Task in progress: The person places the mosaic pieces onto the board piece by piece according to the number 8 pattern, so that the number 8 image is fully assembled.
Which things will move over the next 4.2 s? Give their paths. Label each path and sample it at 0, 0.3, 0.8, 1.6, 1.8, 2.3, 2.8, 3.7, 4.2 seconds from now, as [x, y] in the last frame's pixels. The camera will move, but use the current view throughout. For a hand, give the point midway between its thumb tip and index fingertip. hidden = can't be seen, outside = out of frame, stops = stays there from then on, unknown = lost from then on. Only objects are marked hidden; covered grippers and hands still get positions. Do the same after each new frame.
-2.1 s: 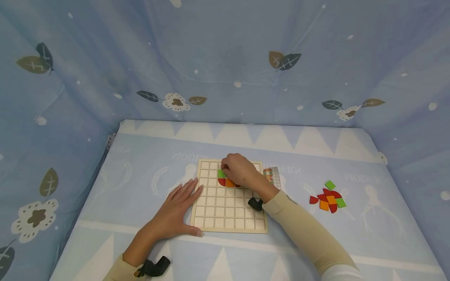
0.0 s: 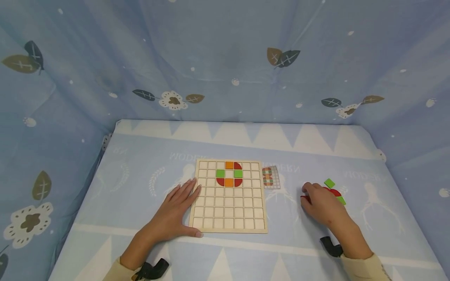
red quarter-circle tile: [306, 197] [306, 197] [307, 197] [291, 194] [278, 185] [239, 163] [222, 162] [221, 165] [221, 165]
right hand: [302, 196] [302, 194] [304, 200] [292, 197] [279, 187] [240, 164] [221, 160] [218, 166] [220, 163]

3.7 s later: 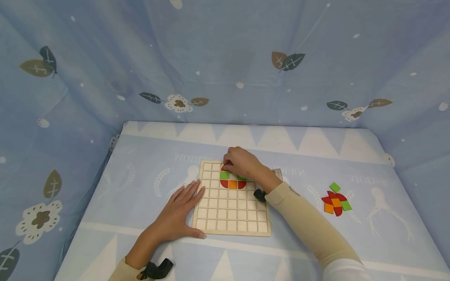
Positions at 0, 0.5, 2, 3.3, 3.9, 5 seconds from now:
red quarter-circle tile: [338, 212] [338, 212] [338, 212] [339, 209] [340, 208] [319, 194]
right hand: [222, 168] [224, 164] [333, 198] [340, 211] [340, 211] [320, 196]

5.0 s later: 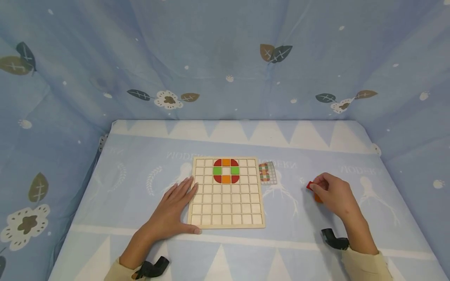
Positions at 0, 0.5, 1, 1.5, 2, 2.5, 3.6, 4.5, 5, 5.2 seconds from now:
red quarter-circle tile: [310, 186] [253, 183] [235, 186] stops
right hand: [311, 187] [253, 184] [234, 185] [234, 186] [234, 187] [234, 189] [313, 196] [317, 200] stops

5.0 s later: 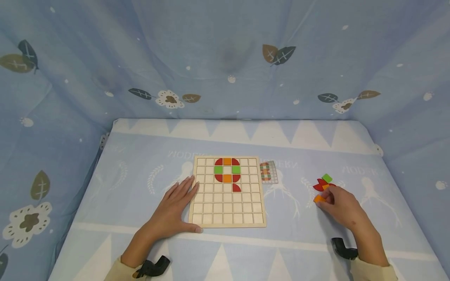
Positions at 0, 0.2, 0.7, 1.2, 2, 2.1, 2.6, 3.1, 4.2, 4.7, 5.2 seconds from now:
orange square tile: [319, 199] [315, 199] [257, 188] [227, 184] stops
green square tile: [327, 178] [327, 178] [327, 178] [327, 178] [327, 178] [327, 178] [327, 178] hidden [328, 174] [326, 174] [315, 174]
right hand: [319, 202] [318, 200] [259, 187] [228, 183] [228, 187] [230, 189] [267, 185] [307, 185] [327, 178] [328, 179] [316, 174]

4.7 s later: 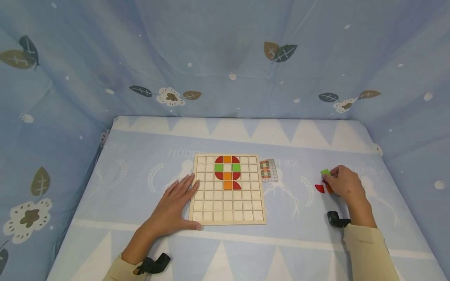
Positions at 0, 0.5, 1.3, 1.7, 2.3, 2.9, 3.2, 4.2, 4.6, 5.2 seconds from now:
green square tile: [326, 173] [315, 172] [241, 191] [238, 195] stops
red quarter-circle tile: [319, 188] [319, 188] [319, 188] [319, 188] [319, 188] [319, 188] [319, 188] [320, 187] [319, 187] [291, 189]
right hand: [328, 178] [316, 173] [240, 191] [237, 194] [253, 189] [313, 180] [328, 185] [320, 191] [320, 189] [293, 189]

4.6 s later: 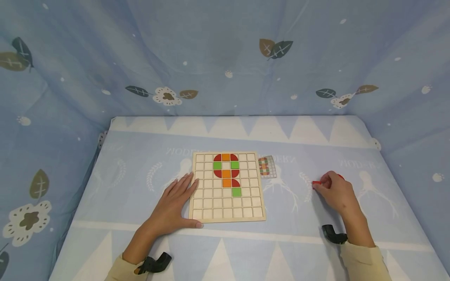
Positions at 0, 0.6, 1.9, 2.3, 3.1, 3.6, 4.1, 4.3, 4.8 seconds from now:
red quarter-circle tile: [316, 183] [289, 186] [236, 201] stops
orange square tile: [330, 184] [330, 184] [330, 184] [330, 184] [330, 183] [330, 182] [329, 184] [328, 182] [275, 179]
right hand: [318, 185] [291, 186] [239, 202] [249, 199] [327, 182] [335, 188] [335, 188] [333, 185] [279, 181]

